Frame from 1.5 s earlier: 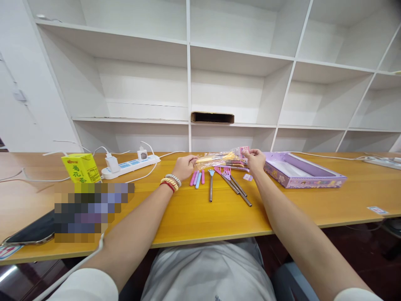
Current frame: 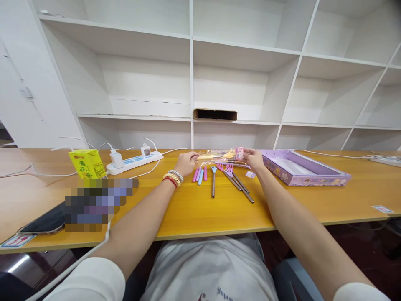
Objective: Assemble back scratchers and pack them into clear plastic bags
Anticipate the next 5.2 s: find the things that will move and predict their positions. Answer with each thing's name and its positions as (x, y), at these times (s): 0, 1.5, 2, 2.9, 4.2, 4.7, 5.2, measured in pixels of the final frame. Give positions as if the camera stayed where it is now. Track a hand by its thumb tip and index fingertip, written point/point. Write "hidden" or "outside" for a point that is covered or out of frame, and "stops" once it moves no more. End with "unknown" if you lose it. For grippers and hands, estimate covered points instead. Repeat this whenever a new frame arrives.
clear plastic bag with yellow back scratcher: (221, 156) (221, 156) (220, 156) (229, 158) (225, 153) (215, 154) (222, 154)
left hand: (196, 157)/(200, 157) (198, 157)/(202, 158) (197, 158)/(201, 159) (209, 159)/(209, 160) (194, 162)/(196, 160) (194, 164)/(195, 164) (199, 167)/(197, 171)
right hand: (241, 155)/(241, 151) (239, 156)/(239, 154) (238, 151)/(242, 144) (211, 168)/(203, 167) (205, 162)/(203, 158) (223, 153)/(221, 151) (233, 171)/(237, 174)

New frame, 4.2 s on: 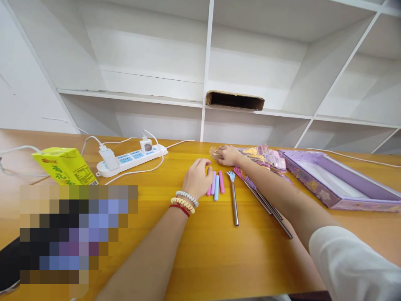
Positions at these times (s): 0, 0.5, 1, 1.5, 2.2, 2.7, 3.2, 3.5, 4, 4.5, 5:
clear plastic bag with yellow back scratcher: (246, 154) (236, 157) (248, 161) stops
telescopic metal back scratcher with purple claw: (266, 201) (266, 201) (266, 201) (266, 201) (266, 201) (266, 204) (261, 202) (262, 201) (265, 187) (267, 190) (272, 192)
left hand: (210, 168)/(212, 165) (209, 170)/(210, 168) (215, 173)/(211, 176) (221, 182)/(214, 183) (223, 183)/(215, 182) (223, 182)/(215, 184) (222, 179)/(215, 183) (210, 170)/(207, 173) (223, 185)/(218, 187) (225, 187)/(217, 187) (211, 176)/(207, 177)
right hand: (218, 161)/(216, 155) (245, 156)/(242, 152) (257, 180)/(262, 185) (253, 184)/(258, 187) (248, 186)/(252, 185) (249, 190)/(257, 191) (245, 188)/(251, 192) (247, 179)/(255, 187) (259, 163)/(258, 170) (256, 163)/(255, 170) (252, 166)/(252, 174)

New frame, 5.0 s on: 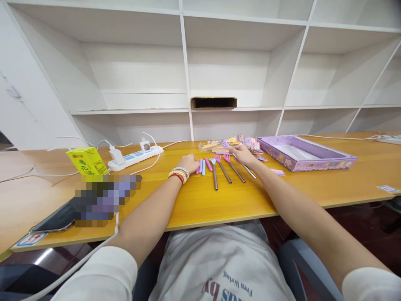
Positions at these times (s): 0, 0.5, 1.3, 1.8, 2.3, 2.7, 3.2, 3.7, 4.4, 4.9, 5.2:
telescopic metal back scratcher with purple claw: (241, 162) (241, 163) (241, 163) (239, 156) (240, 145) (238, 144) (236, 144) (235, 146) (235, 146) (231, 152) (230, 154)
purple handle grip: (200, 166) (201, 164) (203, 162) (202, 159) (213, 156) (212, 155) (209, 153) (206, 156) (207, 155) (204, 158) (204, 158)
left hand: (198, 162)/(196, 164) (202, 164)/(200, 170) (204, 166)/(199, 170) (205, 158)/(200, 172) (211, 160)/(209, 165) (208, 159)/(209, 163) (207, 156)/(206, 159) (208, 156)/(201, 165) (207, 156)/(205, 161) (206, 159)/(204, 159) (202, 159)/(201, 159)
right hand: (227, 147)/(230, 155) (227, 149)/(229, 157) (231, 145)/(235, 155) (236, 138)/(237, 150) (248, 138)/(245, 142) (247, 137)/(245, 141) (243, 135)/(241, 142) (239, 138)/(238, 143) (239, 139)/(236, 142) unknown

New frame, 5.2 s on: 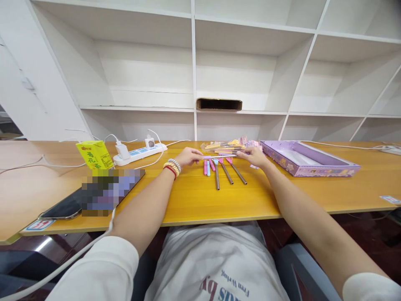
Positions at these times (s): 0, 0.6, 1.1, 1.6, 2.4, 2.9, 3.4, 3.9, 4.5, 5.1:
telescopic metal back scratcher with purple claw: (233, 156) (234, 156) (232, 155) (228, 157) (221, 160) (220, 161) (226, 156) (228, 153) (229, 161) (225, 160)
left hand: (205, 159)/(204, 159) (212, 159)/(206, 161) (217, 159)/(212, 159) (213, 159)/(206, 159) (198, 148)/(192, 155) (203, 149)/(197, 156) (203, 146)/(199, 153) (211, 155)/(205, 155) (214, 158)/(208, 154) (210, 159)/(205, 163)
right hand: (237, 153)/(243, 159) (238, 153)/(243, 161) (235, 152)/(239, 160) (227, 155)/(232, 162) (219, 160)/(220, 165) (219, 161)/(221, 166) (225, 159)/(223, 155) (228, 151)/(231, 156) (224, 160)/(224, 164) (223, 161)/(227, 168)

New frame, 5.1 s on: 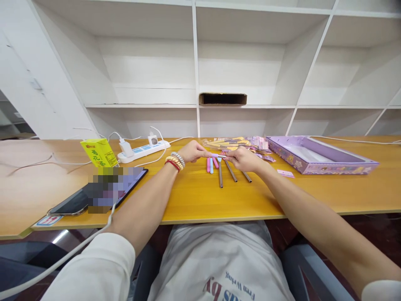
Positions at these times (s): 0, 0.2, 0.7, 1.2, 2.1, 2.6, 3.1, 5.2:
telescopic metal back scratcher with purple claw: (229, 157) (229, 156) (231, 156) (232, 148) (234, 139) (237, 140) (235, 144) (232, 140)
purple handle grip: (212, 156) (213, 155) (214, 155) (213, 150) (176, 144) (164, 143) (164, 147) (163, 146)
left hand: (213, 156)/(208, 160) (215, 155)/(212, 159) (213, 155)/(210, 157) (217, 152)/(214, 150) (182, 144)/(185, 144) (171, 144)/(174, 143) (172, 141)/(172, 149) (171, 142)/(168, 149)
right hand: (226, 158)/(230, 165) (227, 158)/(232, 165) (229, 159)/(226, 159) (233, 150)/(234, 150) (291, 126)/(288, 135) (315, 133)/(307, 138) (304, 136)/(303, 136) (301, 130)/(294, 131)

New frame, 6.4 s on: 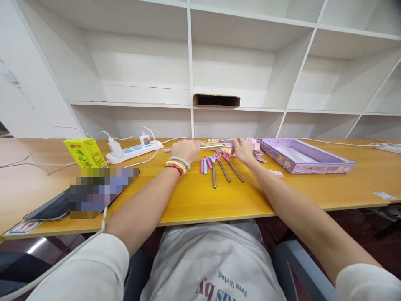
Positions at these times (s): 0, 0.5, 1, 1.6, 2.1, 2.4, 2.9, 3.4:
telescopic metal back scratcher with purple claw: (217, 144) (215, 149) (218, 142) (223, 140) (230, 142) (229, 144) stops
purple handle grip: (172, 150) (180, 147) (171, 144) (157, 146) (153, 146) (151, 148) (150, 148) (159, 147)
left hand: (196, 141)/(191, 149) (205, 143)/(199, 149) (189, 138)/(186, 145) (168, 139)/(166, 146) (160, 140)/(158, 146) (158, 142)/(157, 148) (158, 143)/(158, 148) (179, 142)/(175, 149)
right hand: (232, 138)/(232, 147) (218, 150)/(218, 151) (232, 142)/(232, 144) (270, 131)/(269, 135) (302, 135)/(295, 140) (295, 139)/(291, 138) (317, 138)/(294, 135) (292, 128)/(267, 135)

